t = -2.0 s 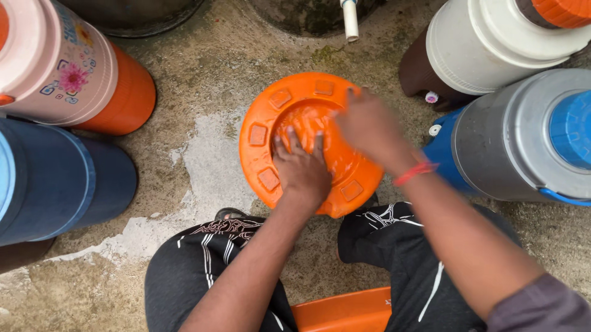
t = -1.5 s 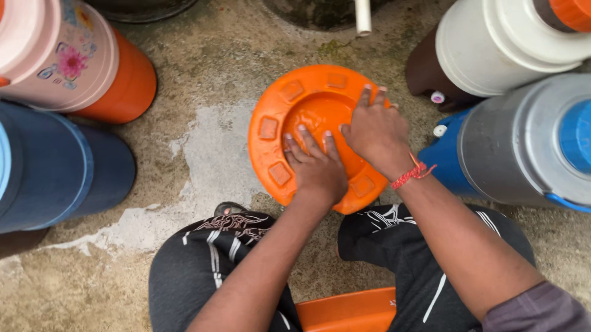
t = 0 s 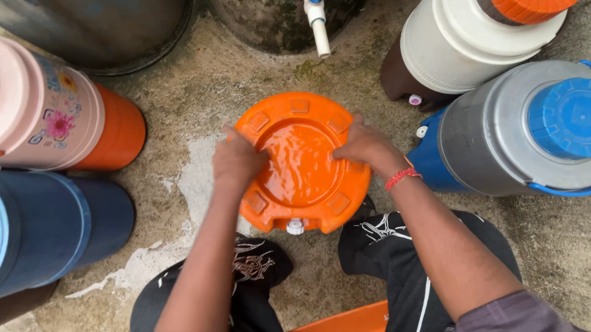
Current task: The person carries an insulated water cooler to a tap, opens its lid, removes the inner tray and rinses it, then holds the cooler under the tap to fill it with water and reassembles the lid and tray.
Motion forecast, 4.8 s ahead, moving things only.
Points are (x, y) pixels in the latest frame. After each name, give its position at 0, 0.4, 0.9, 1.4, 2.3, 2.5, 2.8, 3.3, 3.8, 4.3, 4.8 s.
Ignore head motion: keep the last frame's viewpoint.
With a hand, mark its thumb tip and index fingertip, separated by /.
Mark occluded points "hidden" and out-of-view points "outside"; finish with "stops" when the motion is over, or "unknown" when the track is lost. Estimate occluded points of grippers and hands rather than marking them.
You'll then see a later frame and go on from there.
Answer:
orange and pale pink water cooler: (300, 162) (295, 142) (294, 139) (289, 128) (283, 113) (291, 114) (293, 126) (296, 145) (298, 134) stops
left hand: (266, 155)/(228, 129) (255, 145)/(223, 132) (254, 140)/(218, 119) (255, 120)/(215, 103) (249, 99)/(213, 83) (256, 104)/(218, 86) (262, 133)/(223, 129) (261, 162)/(222, 161) (261, 146)/(225, 149) stops
right hand: (335, 158)/(359, 115) (336, 131)/(353, 89) (335, 122)/(348, 76) (327, 112)/(341, 66) (317, 90)/(337, 49) (321, 97)/(342, 55) (329, 120)/(360, 68) (340, 138)/(355, 94) (361, 167)/(363, 158) (308, 202)/(309, 194) (298, 203)/(314, 196)

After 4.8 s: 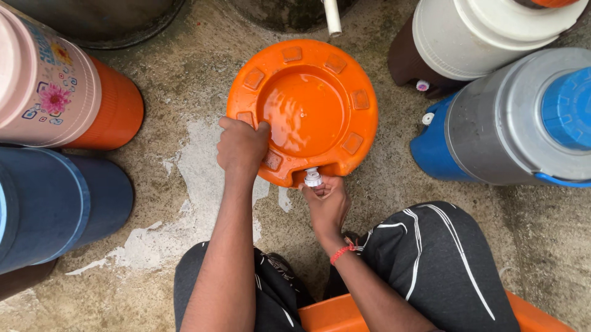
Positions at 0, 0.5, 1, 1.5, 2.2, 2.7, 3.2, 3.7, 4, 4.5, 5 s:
orange and pale pink water cooler: (303, 113) (300, 113) (298, 111) (294, 111) (294, 111) (295, 111) (296, 112) (298, 111) (299, 111) (306, 112) (328, 113)
left hand: (266, 125)/(230, 128) (265, 125)/(227, 128) (264, 123)/(224, 125) (261, 121)/(219, 121) (261, 122)/(221, 121) (262, 121)/(222, 121) (263, 121)/(224, 122) (264, 120)/(224, 121) (263, 120)/(224, 121) (271, 118)/(231, 121) (302, 119)/(261, 117)
right hand: (302, 186)/(318, 180) (314, 180)/(321, 176) (316, 181)/(314, 179) (319, 176)/(304, 177) (311, 181)/(314, 174) (320, 176)/(304, 184) (323, 172)/(302, 186) (321, 169)/(303, 183) (324, 171)/(301, 182) (345, 138)/(334, 152) (312, 130)/(308, 129)

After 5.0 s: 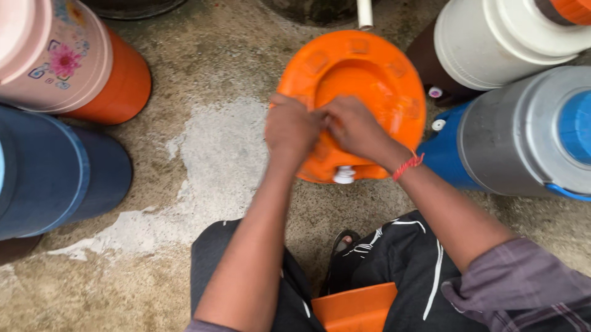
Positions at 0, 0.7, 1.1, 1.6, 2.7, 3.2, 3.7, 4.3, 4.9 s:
orange and pale pink water cooler: (349, 107) (327, 103) (336, 102) (333, 100) (330, 99) (330, 99) (332, 100) (363, 121) (340, 109)
left hand: (322, 110)/(279, 105) (359, 135)/(348, 106) (349, 132)/(339, 95) (321, 124)/(320, 100) (272, 91)/(257, 93) (277, 91)/(260, 87) (287, 104)/(253, 72) (359, 114)/(337, 75) (300, 95)/(275, 64)
right hand: (331, 122)/(327, 121) (389, 76)/(392, 67) (349, 95)/(340, 86) (333, 125)/(328, 82) (284, 183)/(317, 136) (363, 162)/(400, 129) (334, 90)/(350, 94) (407, 131)/(410, 140) (414, 94)/(405, 108)

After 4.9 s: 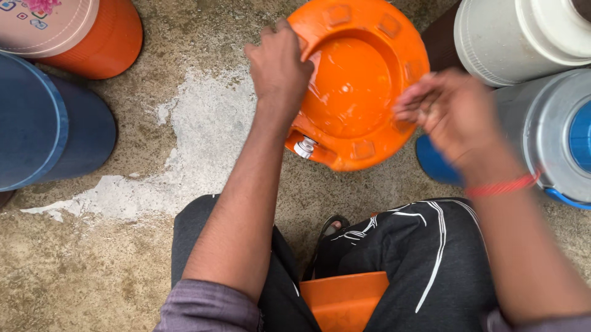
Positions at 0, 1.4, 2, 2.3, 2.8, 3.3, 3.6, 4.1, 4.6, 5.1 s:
orange and pale pink water cooler: (347, 88) (355, 73) (365, 88) (366, 91) (354, 96) (335, 93) (356, 105) (371, 92) (316, 101) (326, 107)
left hand: (306, 67)/(283, 29) (313, 78)/(296, 42) (336, 83)/(308, 30) (330, 82)/(311, 33) (318, 80)/(295, 28) (271, 29)/(262, 31) (240, 78)/(254, 75) (284, 36)/(296, 39) (316, 52)/outside (282, 87)/(245, 75)
right hand: (430, 78)/(419, 91) (266, 26)/(284, 43) (373, 17)/outside (403, 40)/(431, 13) (399, 110)/(429, 87) (381, 97)/(412, 76) (353, 98)/(400, 62) (414, 97)/(461, 70) (368, 104)/(399, 81) (383, 96)/(408, 81)

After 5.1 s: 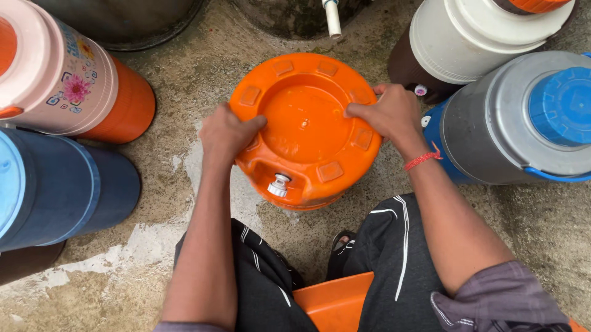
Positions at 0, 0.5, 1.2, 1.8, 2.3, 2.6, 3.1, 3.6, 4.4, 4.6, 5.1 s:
orange and pale pink water cooler: (304, 132) (314, 140) (316, 138) (312, 137) (325, 114) (321, 113) (306, 134) (316, 166) (317, 185) stops
left hand: (262, 122)/(232, 118) (280, 123)/(255, 121) (283, 116)/(256, 118) (279, 107)/(245, 98) (295, 92)/(275, 69) (232, 116)/(232, 120) (262, 220)/(289, 220) (254, 229)/(264, 215) (230, 245)/(244, 245) stops
right hand: (349, 113)/(372, 96) (357, 117)/(379, 101) (294, 170)/(304, 148) (289, 176)/(297, 154) (314, 116)/(330, 94) (308, 118)/(324, 103) (297, 130)/(312, 119) (325, 99)/(340, 105) (358, 90)/(372, 111) (358, 91)/(371, 111) (356, 90)/(367, 109)

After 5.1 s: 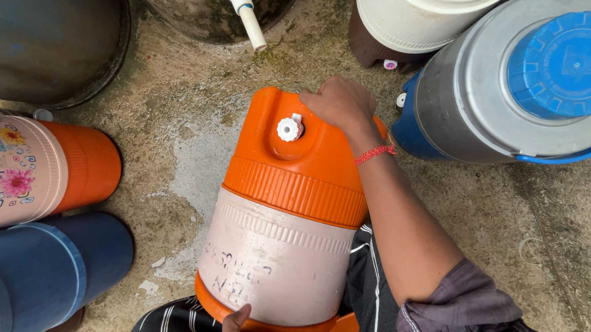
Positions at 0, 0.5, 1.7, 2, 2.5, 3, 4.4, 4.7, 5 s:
orange and pale pink water cooler: (289, 209) (281, 183) (257, 160) (267, 157) (275, 158) (284, 153) (281, 138) (280, 129) (277, 125)
left hand: (217, 289)/(239, 278) (263, 269)/(287, 253) (264, 242)/(279, 234) (278, 228)/(290, 224) (221, 180)/(200, 170) (272, 146)/(264, 101) (286, 146)/(279, 126) (287, 135)/(278, 110) (292, 126)/(280, 110)
right hand: (304, 96)/(324, 113) (254, 125)/(273, 108) (231, 132)/(227, 136) (238, 130)/(233, 136) (250, 125)/(256, 118) (293, 113)/(289, 108) outside/(225, 3) outside/(230, 4) (219, 5)/(228, 6)

